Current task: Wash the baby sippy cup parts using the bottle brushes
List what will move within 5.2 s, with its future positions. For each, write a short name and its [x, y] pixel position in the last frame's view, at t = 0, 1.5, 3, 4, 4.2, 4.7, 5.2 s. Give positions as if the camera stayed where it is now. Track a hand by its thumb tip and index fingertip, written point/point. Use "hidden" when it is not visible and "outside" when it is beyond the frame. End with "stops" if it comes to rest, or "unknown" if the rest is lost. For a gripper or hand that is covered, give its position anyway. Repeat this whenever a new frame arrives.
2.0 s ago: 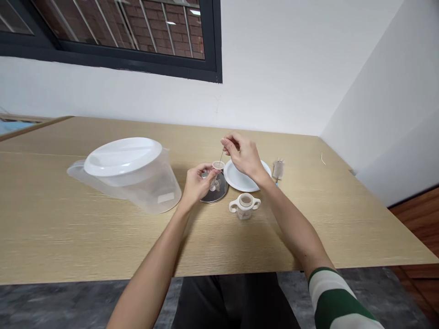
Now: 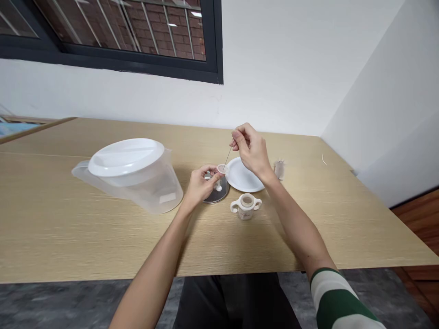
thin wire straw brush: [228, 156] [233, 151] [226, 158] [222, 162] [222, 163] [218, 170] [234, 154]
right hand: [234, 129]/[235, 138] [244, 123]/[242, 132] [231, 132]/[230, 141] [223, 138]/[225, 147] [221, 141]/[224, 149] [217, 152]/[219, 159] [250, 120]/[247, 129]

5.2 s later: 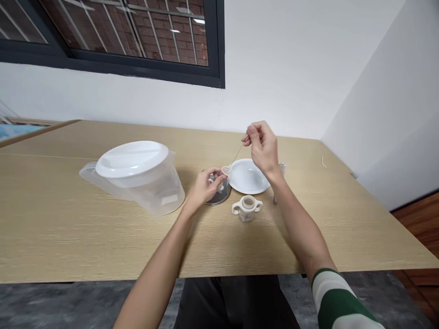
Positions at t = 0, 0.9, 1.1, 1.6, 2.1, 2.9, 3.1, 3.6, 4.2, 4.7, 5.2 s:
thin wire straw brush: [236, 156] [238, 154] [237, 155] [224, 162] [227, 162] [239, 153] [237, 156] [226, 162] [227, 160] [280, 128] [255, 176]
clear spout with weighted straw: [224, 175] [223, 175] [225, 175] [221, 173] [222, 173] [226, 176] [226, 176] [222, 174] [223, 173] [220, 173] [215, 169]
left hand: [226, 175]/[225, 174] [224, 175]/[223, 174] [225, 175]/[224, 173] [221, 171]/[222, 170] [223, 171]/[225, 171] [226, 176]/[224, 174] [228, 177]/[226, 175] [224, 173]/[223, 172] [224, 172]/[223, 171] [219, 171]/[219, 171] [218, 167]/[217, 167]
right hand: [252, 124]/[249, 133] [258, 122]/[254, 129] [252, 125]/[250, 133] [225, 144]/[227, 151] [231, 137]/[231, 146] [258, 121]/[252, 128] [255, 123]/[250, 130] [233, 135]/[233, 144] [230, 139]/[230, 148] [312, 110]/[302, 117] [279, 165]/[277, 172]

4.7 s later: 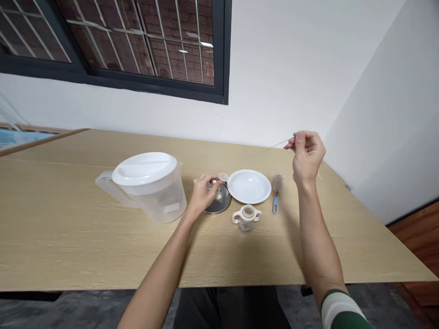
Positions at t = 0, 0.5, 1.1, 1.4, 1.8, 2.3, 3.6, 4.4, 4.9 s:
thin wire straw brush: [278, 144] [254, 185] stops
clear spout with weighted straw: [222, 182] [218, 178] [215, 192] [214, 194] [216, 194] hidden [218, 194] stops
large bottle brush with blue handle: [277, 192] [277, 192] [277, 192] [277, 192] [278, 193] [278, 192] [325, 190] [316, 267] [315, 261]
clear sippy cup with white handles: [247, 218] [247, 218] [247, 218] [247, 218] [247, 218] [247, 218] [254, 217] [266, 228] [267, 227]
left hand: [221, 180]/[221, 179] [220, 176]/[219, 176] [224, 187]/[219, 188] [221, 191]/[216, 193] [218, 188]/[212, 192] [242, 209]/[242, 196] [263, 228]/[261, 213] [270, 237]/[272, 225] [272, 236]/[273, 224]
right hand: [304, 130]/[296, 134] [277, 175]/[275, 182] [288, 181]/[285, 187] [289, 181]/[285, 187] [285, 188]/[288, 189] [267, 195]/[273, 201] [334, 219]/[327, 219] [343, 289]/[333, 271] [339, 276]/[335, 278]

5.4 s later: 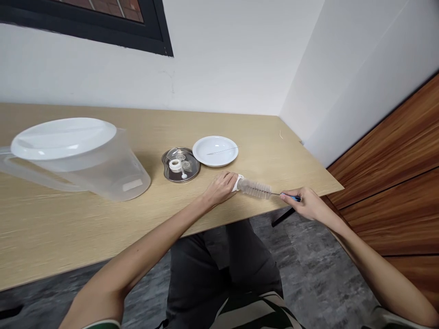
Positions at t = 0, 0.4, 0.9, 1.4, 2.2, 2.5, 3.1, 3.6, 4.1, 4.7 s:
large bottle brush with blue handle: [266, 192] [264, 191] [264, 191] [264, 198] [275, 199] [275, 201] [266, 200] [272, 203] [276, 203] [287, 206]
clear sippy cup with white handles: [235, 184] [236, 185] [236, 187] [237, 189] [234, 187] [237, 190] [242, 195] stops
left hand: [239, 187]/[239, 180] [241, 189]/[242, 181] [242, 193]/[243, 181] [241, 194]/[247, 183] [241, 193]/[243, 180] [242, 196]/[246, 183] [245, 200]/[249, 189] [247, 202]/[253, 190] [247, 203]/[254, 189] [244, 199]/[250, 187]
right hand: [282, 197]/[281, 202] [277, 196]/[277, 202] [281, 197]/[278, 194] [278, 199]/[282, 215] [293, 210]/[288, 206] [293, 210]/[287, 207] [281, 204]/[276, 204] [288, 211]/[282, 208] [297, 214]/[290, 206] [315, 219]/[308, 209]

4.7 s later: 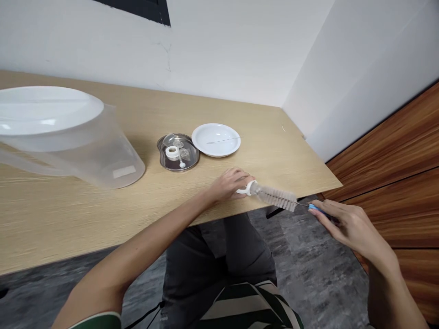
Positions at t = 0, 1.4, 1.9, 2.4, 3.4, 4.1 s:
large bottle brush with blue handle: [291, 201] [288, 197] [288, 196] [286, 195] [281, 195] [283, 193]
right hand: [320, 216]/[312, 206] [308, 210]/[300, 203] [308, 205]/[300, 202] unknown

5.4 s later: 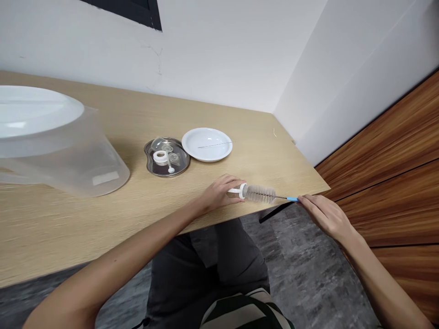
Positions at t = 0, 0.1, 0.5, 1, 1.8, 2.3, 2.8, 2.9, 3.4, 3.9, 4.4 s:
right hand: [312, 208]/[297, 199] [310, 208]/[296, 198] [302, 207]/[296, 202] [315, 209]/[304, 204] [309, 210]/[303, 205] [311, 211]/[303, 206] [308, 212]/[301, 207] [307, 212]/[303, 208] [306, 213]/[300, 206] [305, 214]/[303, 208] [316, 216]/[310, 207]

